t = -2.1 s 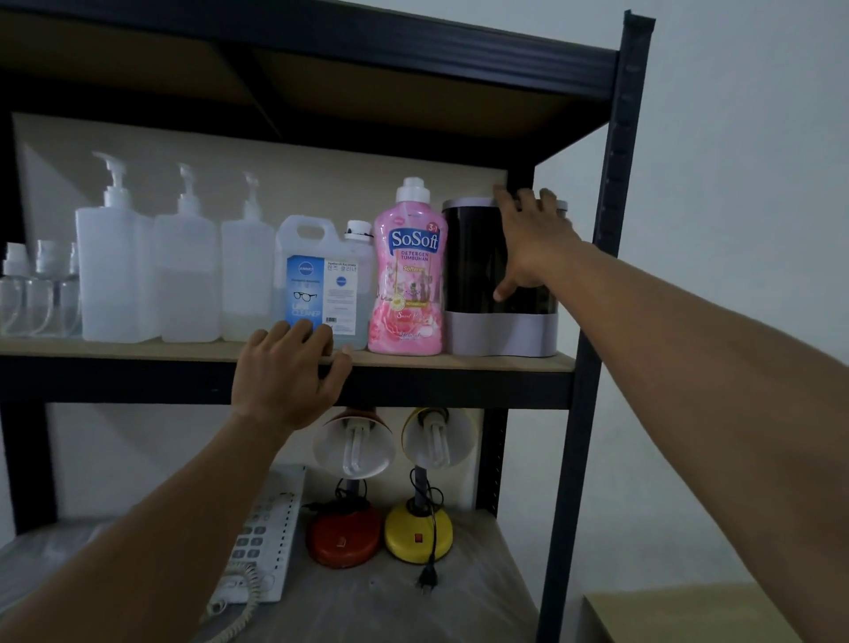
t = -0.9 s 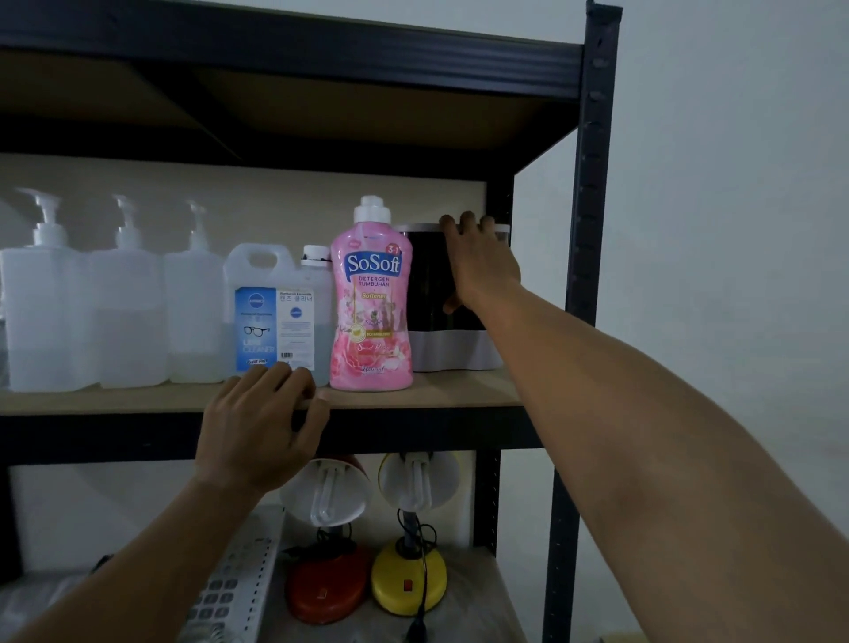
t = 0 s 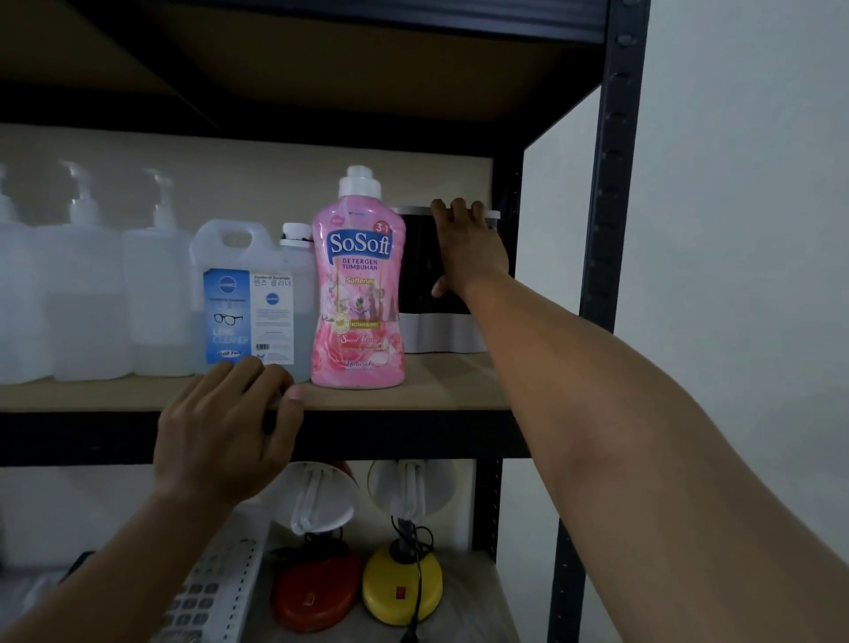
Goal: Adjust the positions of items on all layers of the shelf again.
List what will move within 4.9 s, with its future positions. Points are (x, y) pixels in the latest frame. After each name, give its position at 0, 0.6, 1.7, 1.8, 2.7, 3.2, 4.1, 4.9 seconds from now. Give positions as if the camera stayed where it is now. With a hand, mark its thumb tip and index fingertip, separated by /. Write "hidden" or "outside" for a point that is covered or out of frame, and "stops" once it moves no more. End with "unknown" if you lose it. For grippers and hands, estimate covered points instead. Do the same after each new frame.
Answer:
right hand: (441, 295)/(441, 210) (439, 297)/(442, 203) (431, 269)/(433, 192) (407, 270)/(418, 186) (327, 350)/(394, 292) (337, 346)/(392, 297) (325, 343)/(376, 296) (346, 319)/(339, 239)

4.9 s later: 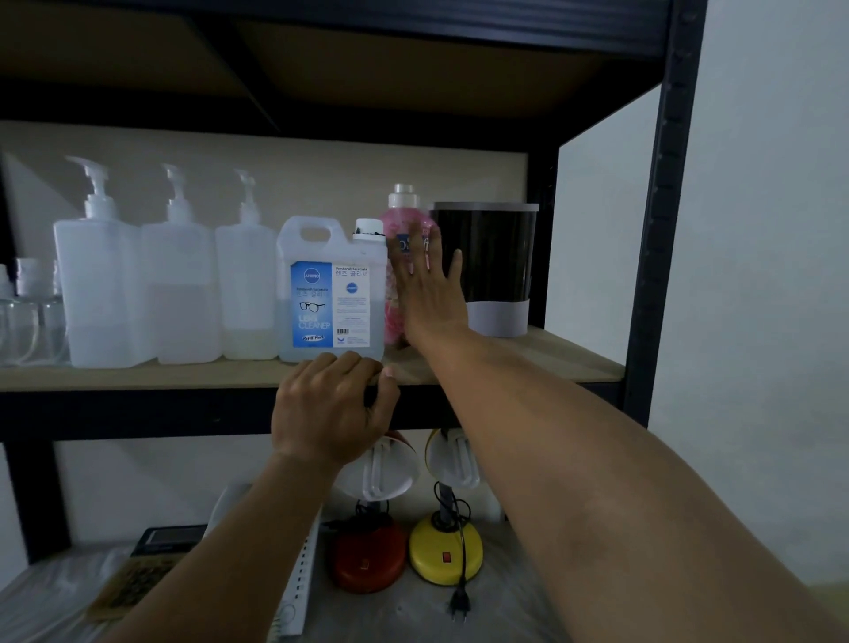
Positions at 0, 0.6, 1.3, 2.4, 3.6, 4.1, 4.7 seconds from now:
left hand: (382, 364)/(365, 381) (382, 363)/(364, 386) (380, 362)/(363, 388) (381, 361)/(364, 385) (379, 361)/(361, 383) (350, 371)/(340, 378) (294, 361)/(283, 380)
right hand: (403, 305)/(400, 231) (413, 297)/(399, 227) (412, 302)/(387, 230) (421, 314)/(393, 234) (425, 318)/(400, 236) (336, 290)/(333, 217) (323, 333)/(317, 245)

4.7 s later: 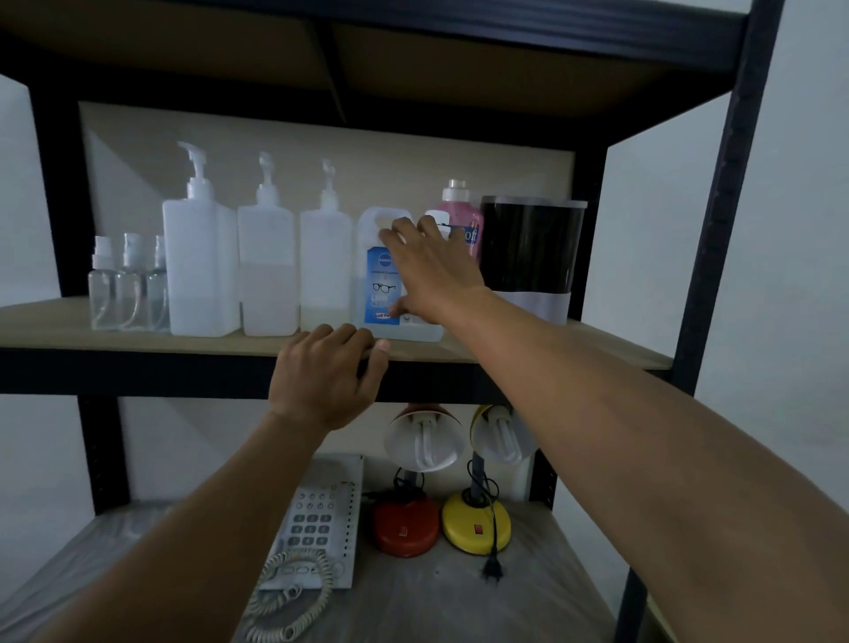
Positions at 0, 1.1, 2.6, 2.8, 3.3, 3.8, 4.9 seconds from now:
pink SoSoft detergent bottle: (460, 245) (460, 245) (460, 245) (460, 245) (460, 245) (460, 245) (443, 256)
lens cleaner jug with blue label: (399, 277) (389, 272) (384, 268) (383, 270) (384, 267) (384, 267) (380, 275)
right hand: (391, 315)/(389, 233) (385, 309)/(379, 234) (391, 288)/(376, 227) (410, 283)/(395, 222) (397, 299)/(380, 233) (400, 292)/(381, 234) (453, 304)/(442, 227)

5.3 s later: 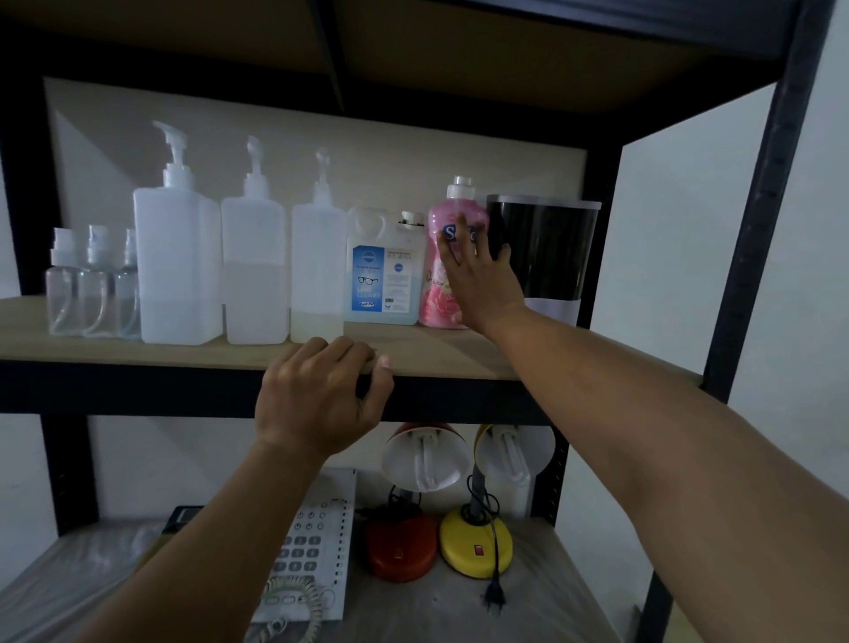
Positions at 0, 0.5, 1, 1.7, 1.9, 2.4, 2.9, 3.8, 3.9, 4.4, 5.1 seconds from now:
translucent pump bottle with yellowish liquid: (318, 265) (318, 265) (318, 265) (304, 263) (303, 263) (303, 261) (299, 258) (298, 255) (297, 256) (291, 255) (198, 296)
left hand: (377, 351)/(358, 366) (377, 352)/(357, 364) (380, 356)/(359, 365) (299, 343)/(285, 366) (299, 344)/(285, 366) (298, 347)/(288, 363) (299, 349)/(287, 363) (297, 349)/(288, 363) (297, 349)/(288, 363) (297, 348)/(288, 364) (279, 357)/(271, 364)
right hand: (459, 309)/(448, 228) (492, 314)/(490, 253) (474, 330)/(484, 292) (319, 288)/(320, 189) (319, 291)/(316, 193) (320, 285)/(319, 200) (318, 281)/(316, 204) (322, 281)/(322, 208) (322, 281)/(322, 207) (321, 281)/(322, 207) (355, 260)/(337, 201)

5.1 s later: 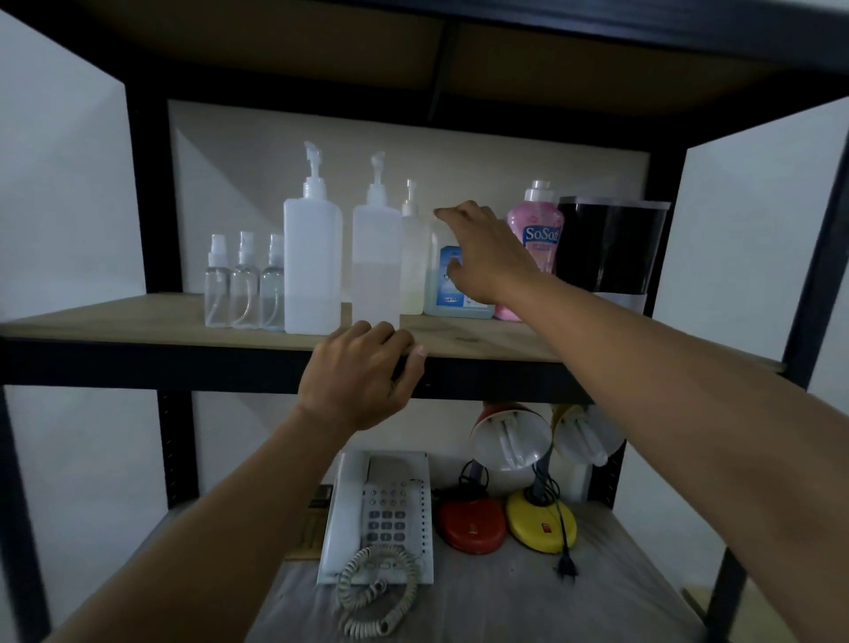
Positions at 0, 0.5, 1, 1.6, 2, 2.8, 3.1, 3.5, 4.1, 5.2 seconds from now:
half-full translucent pump bottle: (377, 261) (377, 261) (371, 261) (367, 260) (366, 259) (366, 258) (364, 257) (361, 298) stops
left hand: (418, 344)/(400, 351) (369, 328)/(350, 352) (367, 329)/(349, 351) (365, 329)/(348, 353) (366, 329)/(348, 351) (365, 330)/(348, 351) (365, 331)/(348, 352) (366, 331)/(350, 349) (344, 340)/(335, 351) (299, 328)/(288, 343)
right hand: (458, 259)/(442, 207) (372, 278)/(381, 188) (367, 288)/(374, 202) (365, 281)/(373, 206) (367, 281)/(372, 211) (369, 280)/(375, 213) (371, 268)/(374, 211) (385, 250)/(381, 208) (292, 267)/(294, 171) (317, 287)/(325, 210)

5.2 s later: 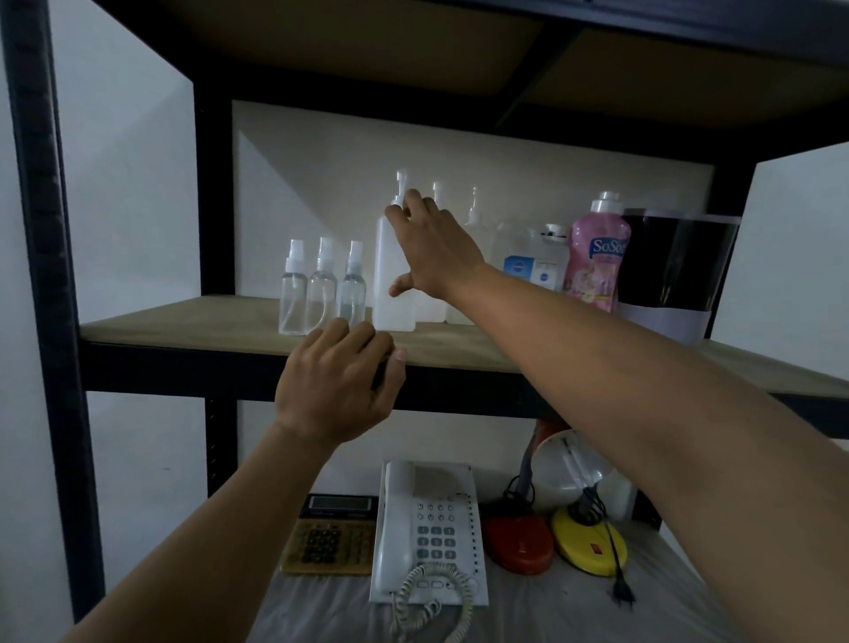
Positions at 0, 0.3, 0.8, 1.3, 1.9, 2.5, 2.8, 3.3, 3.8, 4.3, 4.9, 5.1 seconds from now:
left hand: (390, 340)/(373, 354) (389, 339)/(372, 357) (390, 340)/(375, 358) (390, 341)/(375, 357) (390, 341)/(375, 357) (390, 343)/(376, 358) (391, 344)/(376, 359) (394, 346)/(376, 360) (364, 269)/(351, 211) (355, 317)/(362, 236) (364, 312)/(358, 239) (366, 311)/(351, 247)
right hand: (389, 295)/(400, 216) (387, 294)/(396, 221) (387, 291)/(394, 221) (391, 289)/(393, 221) (389, 287)/(392, 220) (393, 288)/(390, 207) (397, 290)/(411, 250) (409, 360)/(428, 372) (395, 382)/(433, 361) stops

